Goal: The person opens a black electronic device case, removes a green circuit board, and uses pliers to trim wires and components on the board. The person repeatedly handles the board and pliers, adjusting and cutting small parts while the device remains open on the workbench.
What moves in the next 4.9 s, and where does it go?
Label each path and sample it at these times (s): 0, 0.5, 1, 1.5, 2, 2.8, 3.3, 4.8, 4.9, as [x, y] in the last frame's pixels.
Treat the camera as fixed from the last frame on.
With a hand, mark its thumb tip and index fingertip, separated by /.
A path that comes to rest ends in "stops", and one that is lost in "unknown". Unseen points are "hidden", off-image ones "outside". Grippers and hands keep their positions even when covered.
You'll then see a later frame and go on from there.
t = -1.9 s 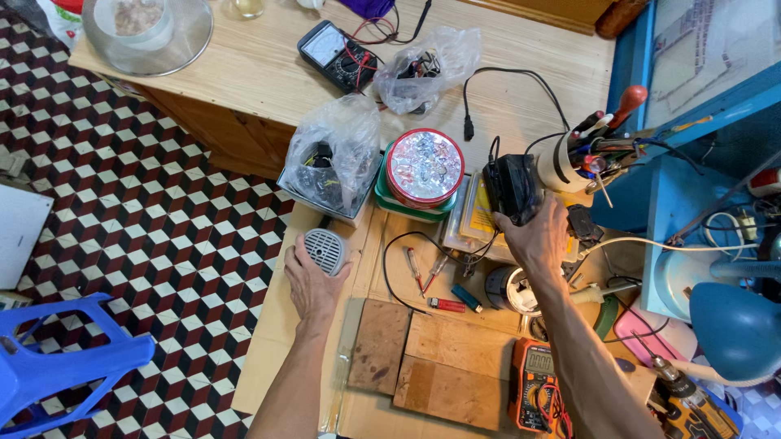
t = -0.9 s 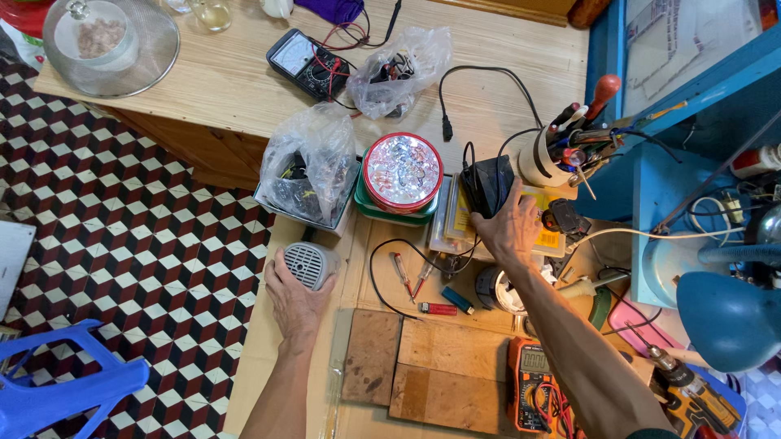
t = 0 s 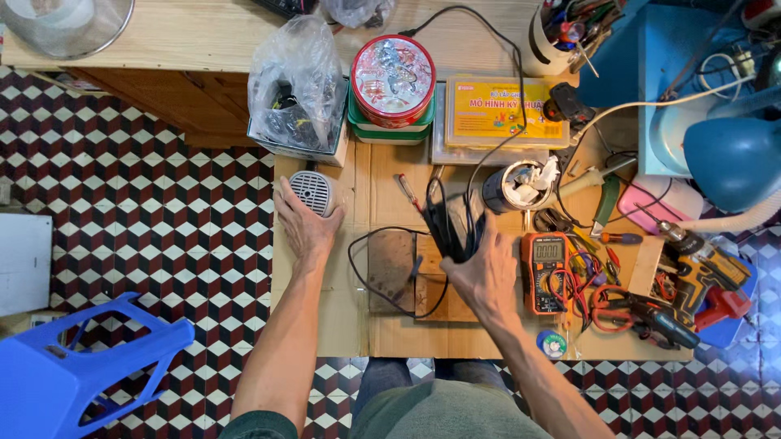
black plastic case cover: [465, 226] [495, 292] [495, 292] [500, 298] [512, 293] [513, 297] [513, 306] [518, 296] [521, 294]
black device case with cables: [442, 229] [473, 292] [473, 292] [478, 300] [484, 293] [493, 303] [493, 311] [494, 317] [498, 320]
left hand: [344, 208]/[278, 177] [450, 311]/[439, 289] [453, 291]/[446, 286] [444, 307]/[434, 292] [472, 284]/[458, 277] [441, 288]/[426, 283] [487, 319]/[518, 270] [464, 320]/[504, 300] [467, 320]/[505, 303]
right hand: [448, 262]/[493, 211] [475, 335]/[526, 302] [487, 328]/[513, 297] [492, 319]/[516, 291] [499, 323]/[529, 298] [500, 332]/[537, 299] [489, 334]/[490, 312] [537, 304]/[498, 306] [526, 303]/[486, 309]

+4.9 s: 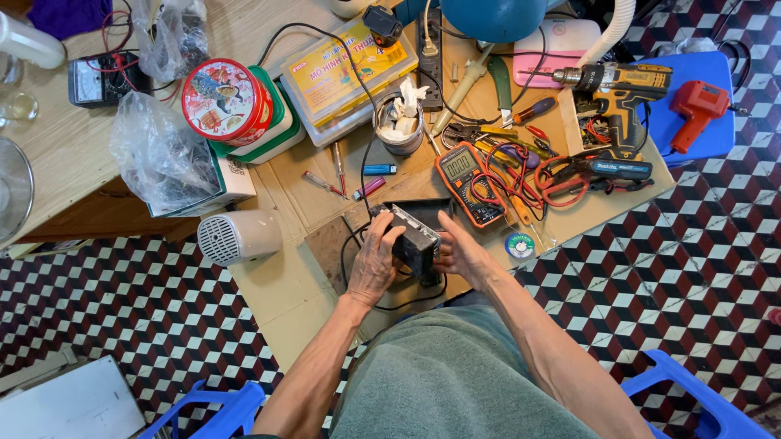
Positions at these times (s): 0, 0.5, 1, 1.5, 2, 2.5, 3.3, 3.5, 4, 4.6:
black plastic case cover: [425, 213] [425, 213] [425, 213] [400, 223] [379, 244] [403, 233] [427, 221] [439, 205] [382, 156] [321, 286]
black device case with cables: [412, 245] [398, 239] [351, 254] [341, 268] [322, 273] [346, 252] [394, 238] [390, 237] [387, 246] [397, 260]
green circuit board: [415, 226] [411, 231] [374, 250] [347, 276] [338, 292] [367, 258] [397, 259] stops
left hand: [394, 259]/[403, 228] [390, 254]/[366, 215] [365, 252]/[364, 241] [329, 277]/[346, 265] [325, 304]/[322, 263] [358, 261]/[349, 247] [397, 184]/[400, 198] [381, 188]/[389, 197] [357, 225]/[360, 222] [298, 345]/[318, 333]
right hand: [444, 216]/[423, 239] [409, 245]/[416, 224] [365, 287]/[377, 237] [438, 202]/[432, 200] [409, 232]/[376, 227] [398, 216]/[390, 224] [413, 215]/[406, 198] [421, 201]/[425, 177] [381, 146]/[363, 153] [308, 298]/[314, 300]

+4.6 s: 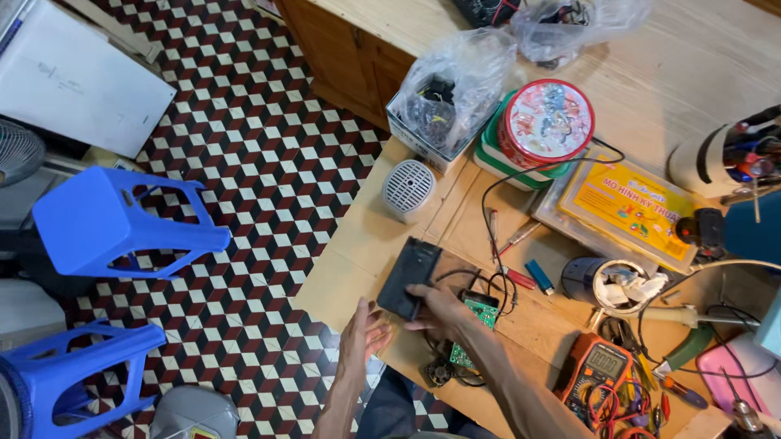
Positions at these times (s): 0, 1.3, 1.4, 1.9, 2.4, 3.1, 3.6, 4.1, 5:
black plastic case cover: [409, 278] [394, 247] stops
black device case with cables: [473, 327] [473, 327] [473, 327] [473, 327] [502, 322] [532, 310] [576, 341] stops
green circuit board: [473, 332] [473, 332] [473, 332] [473, 332] [506, 334] [532, 318] [573, 344] stops
small blue solder spool: [582, 437] [582, 437] [582, 437] [582, 437] [582, 437] [582, 437] [582, 437] [582, 437] outside
left hand: [361, 307]/[371, 308] [452, 204]/[453, 203] [457, 209]/[458, 204] [582, 297]/[581, 292] [518, 324]/[494, 300] [537, 340]/[494, 285] [464, 366]/[431, 348] [463, 412]/[425, 393] [527, 392]/[496, 363]
right hand: [410, 286]/[404, 288] [556, 397]/[550, 387] [555, 398]/[550, 387] [561, 423]/[554, 410] outside/[566, 436] outside/[657, 438] [703, 417]/[697, 395] [662, 410]/[644, 390] outside

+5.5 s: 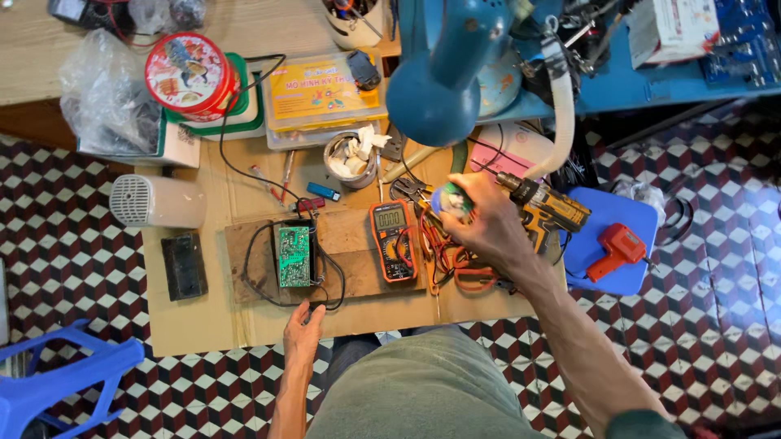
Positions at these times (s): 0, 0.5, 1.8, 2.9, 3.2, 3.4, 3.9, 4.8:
black device case with cables: [295, 252] [295, 252] [295, 252] [295, 252] [295, 252] [295, 252] [288, 252] [251, 210]
green circuit board: [293, 256] [293, 256] [293, 256] [293, 256] [293, 256] [293, 256] [294, 256] [262, 216]
red and black needle-nose pliers: hidden hidden hidden [515, 293] [509, 297] [518, 326] [390, 291] [331, 293]
small blue solder spool: [451, 200] [465, 170] [428, 159] stops
left hand: [321, 308]/[306, 303] [320, 325]/[310, 323] [332, 311]/[328, 304] [316, 289]/[318, 284] [285, 287]/[274, 282] [284, 272]/[276, 268] [314, 257]/[297, 251] [299, 220]/[306, 212]
right hand: [449, 214]/[455, 176] [456, 178]/[462, 150] [460, 294]/[451, 271] [513, 312]/[521, 284] [504, 304]/[513, 305] [526, 326]/[514, 333] [384, 314]/[380, 320] [331, 301]/[322, 305]

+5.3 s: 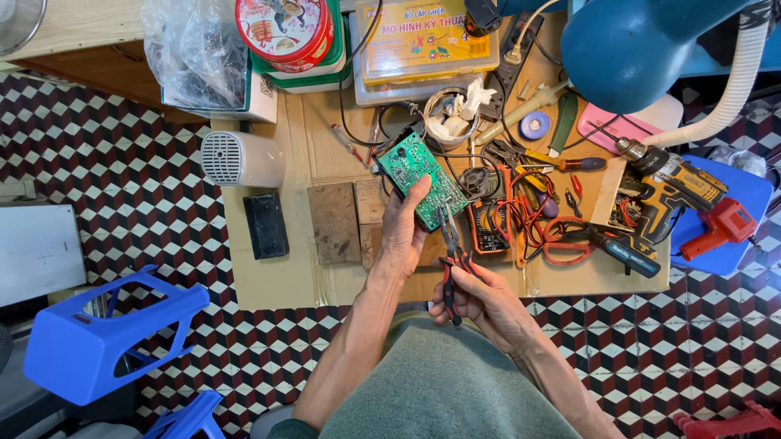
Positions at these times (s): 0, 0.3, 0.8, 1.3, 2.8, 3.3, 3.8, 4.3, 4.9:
black device case with cables: [410, 173] [408, 172] [403, 173] [401, 174] [437, 189] [428, 208] [413, 207] [383, 202] [389, 204]
green circuit board: [422, 182] [420, 181] [417, 184] [415, 184] [435, 204] [425, 228] [416, 226] [399, 222] [403, 219]
red and black needle-nose pliers: [455, 260] [454, 259] [453, 259] [450, 259] [472, 284] [472, 278] [472, 270] [453, 238] [434, 238]
left hand: [421, 182]/[422, 172] [420, 183]/[418, 170] [420, 186]/[419, 173] [418, 187]/[415, 172] [444, 214]/[455, 192] [435, 238]/[442, 210] [431, 234]/[429, 207] [418, 224]/[406, 193] [418, 226]/[414, 199]
right hand: [461, 268]/[441, 275] [461, 269]/[437, 268] [457, 272]/[438, 273] [454, 270]/[431, 270] [471, 291]/[471, 317] [470, 288]/[485, 310] [479, 279]/[497, 296] [453, 251]/[446, 263] [442, 247]/[420, 247]

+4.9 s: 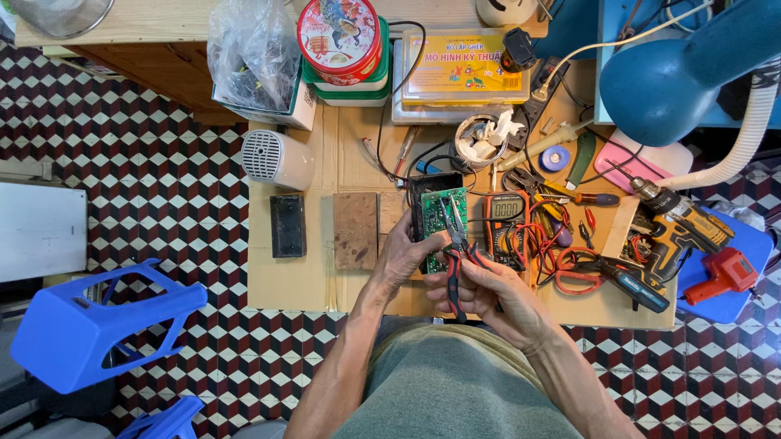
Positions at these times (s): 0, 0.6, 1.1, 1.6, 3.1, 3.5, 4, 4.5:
green circuit board: [444, 227] [449, 227] [439, 227] [455, 230] [430, 232] [432, 231] [445, 236] [432, 237]
red and black needle-nose pliers: [461, 251] [465, 250] [478, 255] [492, 249] [452, 247] [452, 248] [470, 249] [494, 255]
left hand: [447, 238]/[441, 214] [452, 236]/[446, 212] [442, 235]/[424, 194] [448, 247]/[432, 211] [437, 237]/[431, 214] [438, 236]/[433, 217] [449, 242]/[443, 211] [434, 247]/[428, 208]
right hand: [470, 260]/[446, 260] [472, 263]/[449, 262] [489, 263]/[463, 271] [487, 264]/[478, 277] [458, 260]/[432, 265] [457, 260]/[432, 265] [476, 257]/[465, 279] [490, 263]/[491, 284]

